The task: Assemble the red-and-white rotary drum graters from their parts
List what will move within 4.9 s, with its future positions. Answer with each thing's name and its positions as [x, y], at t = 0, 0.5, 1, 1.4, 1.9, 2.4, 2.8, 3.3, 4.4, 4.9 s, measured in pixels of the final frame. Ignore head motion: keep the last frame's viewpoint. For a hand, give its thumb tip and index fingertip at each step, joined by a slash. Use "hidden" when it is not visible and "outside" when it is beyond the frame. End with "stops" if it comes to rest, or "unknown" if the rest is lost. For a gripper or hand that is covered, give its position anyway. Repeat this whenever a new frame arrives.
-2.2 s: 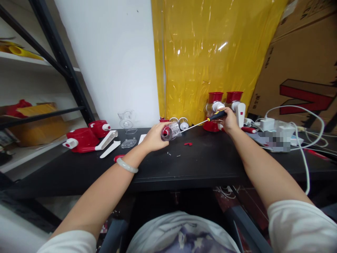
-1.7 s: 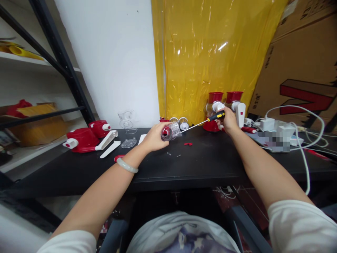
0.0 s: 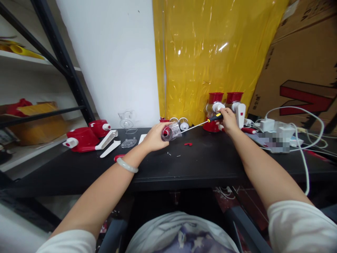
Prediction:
left hand: [167, 141]/[173, 124] [167, 141]/[173, 124] [167, 141]/[173, 124] [166, 141]/[173, 124] [167, 141]/[173, 124] [167, 141]/[172, 123] [168, 140]/[170, 123] [169, 138]/[166, 124] [167, 136]/[164, 136] [168, 137]/[166, 136]

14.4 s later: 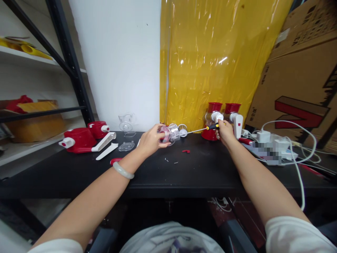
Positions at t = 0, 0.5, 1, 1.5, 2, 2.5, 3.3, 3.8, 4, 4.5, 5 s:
black-and-yellow screwdriver: [207, 129] [207, 129] [212, 125] [212, 125] [211, 125] [210, 125] [209, 125] [209, 125] [215, 123] [212, 127] [210, 127]
left hand: [170, 143]/[167, 138] [170, 143]/[167, 139] [171, 145]/[170, 140] [172, 147]/[172, 141] [173, 148]/[173, 141] [172, 148]/[172, 142] [171, 147]/[170, 141] stops
right hand: [217, 119]/[218, 124] [218, 120]/[219, 124] [227, 117]/[227, 121] [225, 116]/[226, 121] [225, 117]/[225, 121] [225, 115]/[226, 119] [222, 114]/[223, 120] [224, 115]/[224, 120] [230, 115]/[229, 120] [226, 117]/[226, 121] [223, 117]/[224, 120]

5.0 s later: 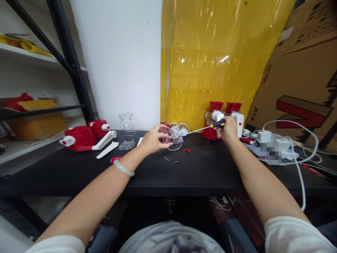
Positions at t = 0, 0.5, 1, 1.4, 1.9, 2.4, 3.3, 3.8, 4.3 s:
black-and-yellow screwdriver: [211, 126] [210, 125] [209, 126] [209, 127] [215, 126] [209, 129] [194, 138] [191, 144] [194, 149]
clear plastic grater housing: [172, 136] [171, 136] [171, 136] [171, 136] [172, 137] [168, 135] [165, 137] [164, 136] [159, 139]
red grater base with white knob: [81, 138] [81, 138] [81, 138] [81, 138] [81, 138] [81, 138] [81, 138] [81, 138] [98, 131]
left hand: [171, 144]/[170, 140] [171, 143]/[169, 139] [171, 144]/[169, 139] [170, 144]/[168, 139] [171, 144]/[170, 139] [169, 140]/[166, 137] [167, 141]/[161, 132] [166, 140]/[159, 128] unknown
right hand: [225, 116]/[225, 119] [225, 116]/[225, 119] [222, 115]/[221, 120] [221, 116]/[220, 121] [230, 114]/[229, 120] [223, 117]/[222, 121] [203, 125]/[205, 130] [198, 143]/[198, 139] [200, 149]/[198, 146]

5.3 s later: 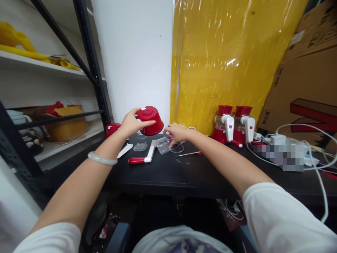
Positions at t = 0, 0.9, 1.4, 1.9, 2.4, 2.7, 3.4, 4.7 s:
clear plastic grater housing: [170, 143] [181, 109] [174, 118] [174, 118] [175, 121] stops
red grater base with white knob: [150, 121] [176, 141] [177, 144] stops
left hand: [153, 122]/[144, 110] [183, 140]/[175, 137] [182, 137]/[175, 130] [179, 134]/[171, 130] [180, 140]/[172, 140] [178, 143]/[169, 143] [179, 145]/[169, 147] [180, 144]/[174, 138]
right hand: [170, 149]/[163, 135] [190, 106]/[190, 105] [176, 115]/[181, 113] [172, 114]/[182, 108] [171, 116]/[180, 106] [170, 119]/[177, 106] [169, 122]/[176, 107] [168, 119]/[179, 107]

